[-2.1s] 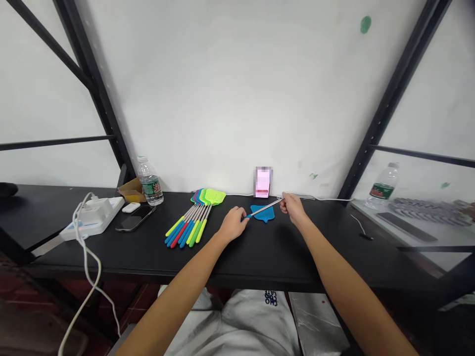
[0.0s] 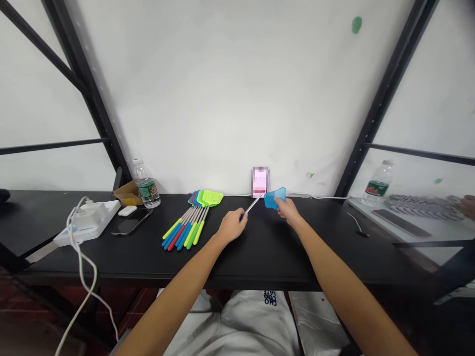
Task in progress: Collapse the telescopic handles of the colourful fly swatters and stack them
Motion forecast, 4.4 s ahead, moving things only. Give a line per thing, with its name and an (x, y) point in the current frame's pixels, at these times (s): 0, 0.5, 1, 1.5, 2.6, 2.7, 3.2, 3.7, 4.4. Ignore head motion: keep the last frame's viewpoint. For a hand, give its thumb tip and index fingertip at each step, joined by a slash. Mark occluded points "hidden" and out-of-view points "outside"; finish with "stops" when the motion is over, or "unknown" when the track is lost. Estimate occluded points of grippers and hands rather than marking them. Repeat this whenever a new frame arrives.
blue fly swatter head: hidden (284, 185) (283, 188) (280, 188) (282, 190) (282, 190) (286, 188) (289, 188) (301, 189)
metal telescopic swatter rod: (252, 206) (257, 207) (260, 207) (259, 207) (259, 208) (259, 209) (262, 207) (264, 207) (270, 208)
left hand: (247, 215)/(245, 220) (249, 218)/(248, 223) (251, 218)/(249, 223) (251, 219)/(250, 224) (251, 219)/(250, 223) (251, 219)/(250, 223) (255, 217)/(254, 223) stops

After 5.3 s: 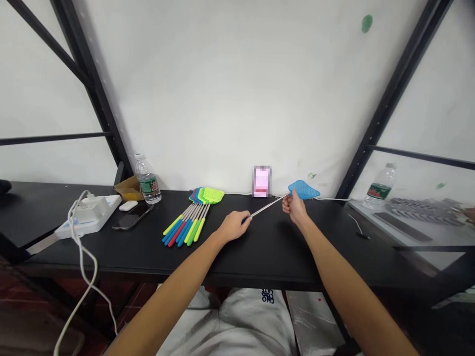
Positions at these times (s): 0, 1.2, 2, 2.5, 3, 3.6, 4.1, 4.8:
blue fly swatter head: (304, 190) (302, 187) (291, 188) (287, 187) (286, 187) (279, 190) (232, 166) (216, 191)
metal telescopic swatter rod: (269, 205) (269, 205) (261, 208) (259, 208) (258, 208) (257, 210) (229, 192) (207, 205)
left hand: (252, 218)/(250, 223) (252, 219)/(250, 224) (252, 218)/(252, 222) (252, 216)/(250, 219) (252, 216)/(251, 219) (253, 217)/(250, 223) (232, 201)/(230, 212) (210, 213)/(208, 210)
right hand: (293, 187)/(288, 198) (288, 188)/(285, 198) (276, 192)/(270, 203) (266, 196)/(264, 206) (265, 197)/(264, 207) (260, 199)/(261, 211) (261, 201)/(259, 214) (257, 204)/(258, 218)

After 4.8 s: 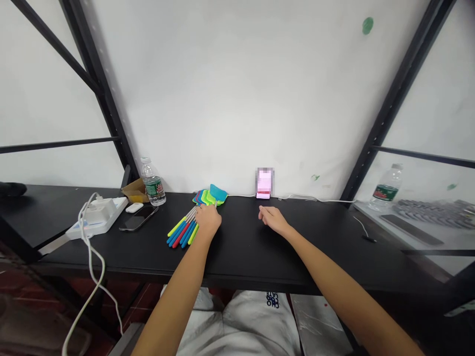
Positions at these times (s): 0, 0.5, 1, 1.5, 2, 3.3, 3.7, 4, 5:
blue fly swatter head: (218, 193) (223, 197) (222, 196) (220, 195) (218, 195) (220, 196) (224, 191) (232, 183) (280, 200)
metal telescopic swatter rod: (210, 207) (217, 209) (216, 210) (213, 209) (211, 209) (214, 208) (217, 206) (223, 201) (255, 216)
left hand: (213, 214)/(211, 212) (213, 215)/(208, 210) (217, 213)/(197, 206) (216, 212)/(195, 207) (214, 213)/(199, 206) (212, 214)/(210, 210) (215, 211)/(213, 210) (221, 207)/(221, 208) (251, 220)/(242, 224)

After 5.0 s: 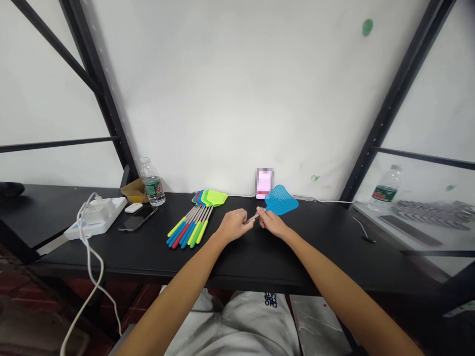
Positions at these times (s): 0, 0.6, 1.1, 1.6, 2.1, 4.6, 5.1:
blue fly swatter head: (281, 201) (284, 196) (295, 190) (302, 186) (305, 184) (313, 186) (314, 186)
metal telescopic swatter rod: (255, 217) (257, 214) (262, 212) (269, 207) (272, 205) (276, 204) (277, 204)
blue swatter handle grip: hidden (245, 223) (249, 221) (251, 219) (252, 218) stops
right hand: (258, 209)/(261, 225) (262, 205)/(263, 218) (273, 202)/(268, 210) (278, 196)/(274, 207) (281, 193)/(279, 207) unknown

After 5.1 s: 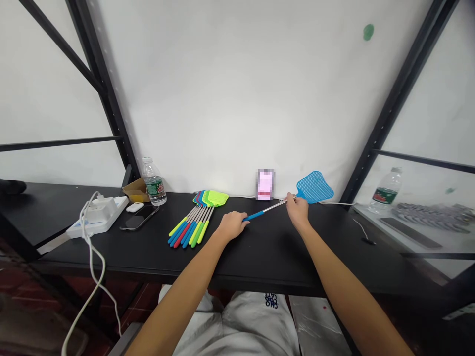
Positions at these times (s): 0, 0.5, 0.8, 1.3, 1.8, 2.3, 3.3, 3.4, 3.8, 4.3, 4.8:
blue fly swatter head: (315, 187) (315, 187) (319, 184) (317, 185) (314, 185) (313, 185) (304, 181) (304, 180) (295, 179) (293, 179) (289, 184)
metal telescopic swatter rod: (278, 205) (278, 205) (281, 207) (282, 209) (281, 209) (280, 210) (276, 210) (276, 210) (270, 211) (271, 212) (268, 213)
left hand: (248, 222)/(245, 222) (248, 222)/(245, 222) (245, 222)/(242, 222) (244, 220)/(239, 221) (243, 221)/(239, 221) (244, 220)/(238, 221) (242, 217)/(238, 220) (242, 218)/(238, 220) (246, 217)/(243, 220) (258, 225)/(250, 225) (259, 233)/(250, 232)

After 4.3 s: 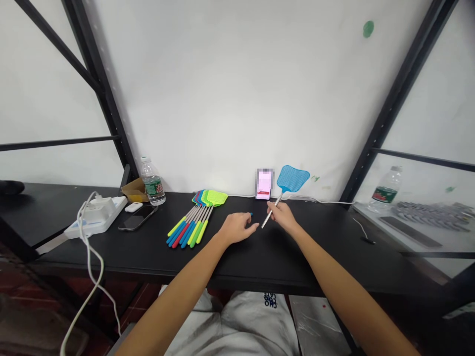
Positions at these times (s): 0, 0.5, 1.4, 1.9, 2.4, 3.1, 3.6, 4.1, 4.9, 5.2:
blue fly swatter head: (292, 178) (288, 183) (294, 188) (278, 199) (283, 197) (286, 192) (287, 191) (287, 189) (320, 193) (288, 195)
metal telescopic swatter rod: (271, 212) (267, 213) (264, 214) (256, 219) (261, 214) (264, 212) (265, 211) (265, 210) (261, 210) (258, 209)
left hand: (257, 225)/(250, 225) (258, 233)/(250, 232) (256, 227)/(251, 226) (257, 222)/(252, 228) (258, 221)/(253, 228) (263, 217)/(256, 227) (262, 215)/(257, 226) (263, 214)/(258, 227) (260, 217)/(253, 228) (258, 218)/(251, 228)
right hand: (269, 202)/(268, 214) (268, 201)/(267, 211) (271, 198)/(268, 208) (258, 207)/(258, 218) unknown

